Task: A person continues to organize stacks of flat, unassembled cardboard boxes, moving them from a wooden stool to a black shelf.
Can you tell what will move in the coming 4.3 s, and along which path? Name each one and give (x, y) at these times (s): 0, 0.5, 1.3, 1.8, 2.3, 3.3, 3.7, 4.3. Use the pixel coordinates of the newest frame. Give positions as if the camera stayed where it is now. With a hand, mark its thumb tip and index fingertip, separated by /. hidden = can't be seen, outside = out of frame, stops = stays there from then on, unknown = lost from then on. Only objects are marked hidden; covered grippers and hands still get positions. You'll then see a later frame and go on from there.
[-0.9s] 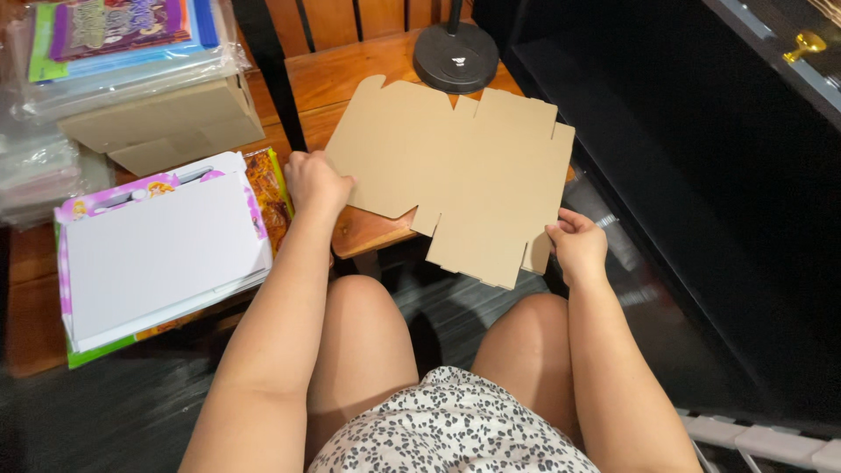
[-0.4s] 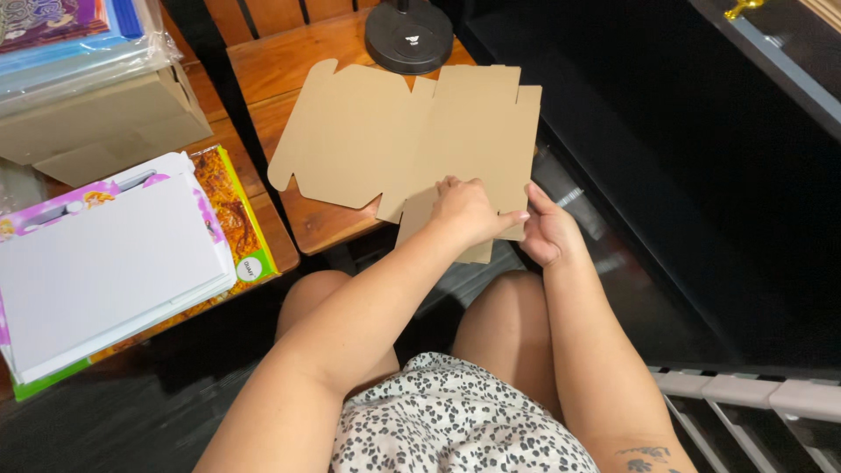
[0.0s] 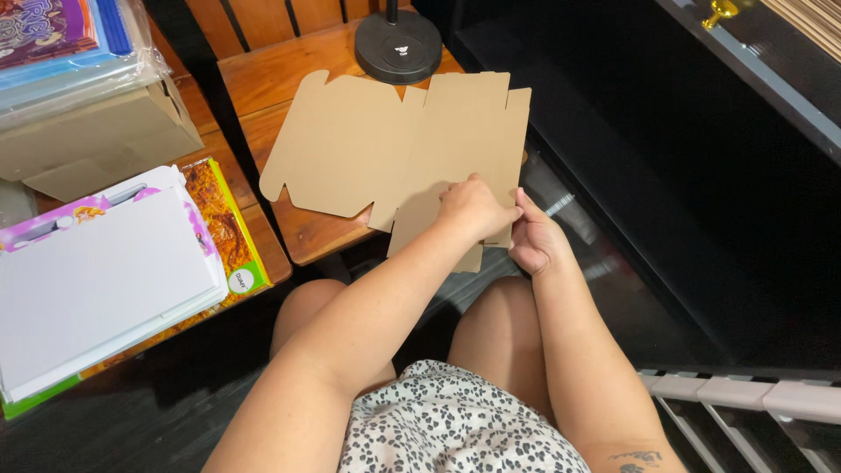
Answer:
flat brown cardboard box blank: (405, 155) (414, 153) (377, 169) (376, 175) (376, 168) (424, 154) (415, 155) (405, 150)
left hand: (524, 218)/(479, 199) (494, 187)/(487, 190) (299, 174)/(303, 168) (307, 194)/(303, 187) (309, 198)/(301, 187) (334, 198)/(320, 197) (313, 202)/(315, 204) (318, 182)/(301, 179)
right hand: (515, 191)/(508, 189) (513, 196)/(501, 200) (510, 196)/(525, 194) (447, 185)/(459, 183) (407, 178)/(413, 183) (494, 182)/(496, 187) (521, 181)/(537, 191) (500, 166)/(517, 169)

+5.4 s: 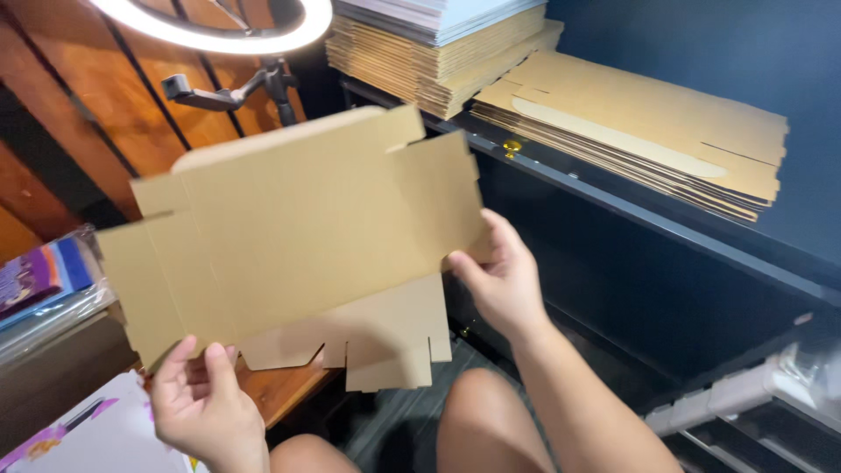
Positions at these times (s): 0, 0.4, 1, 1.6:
flat brown cardboard box blank: (296, 236) (546, 88) (671, 60) (640, 100)
left hand: (212, 353)/(191, 348) (377, 186)/(364, 164) (521, 77)/(526, 53) (527, 103)/(523, 86)
right hand: (452, 263)/(472, 218) (708, 204)/(785, 153) (754, 168)/(761, 134) (724, 167)/(735, 155)

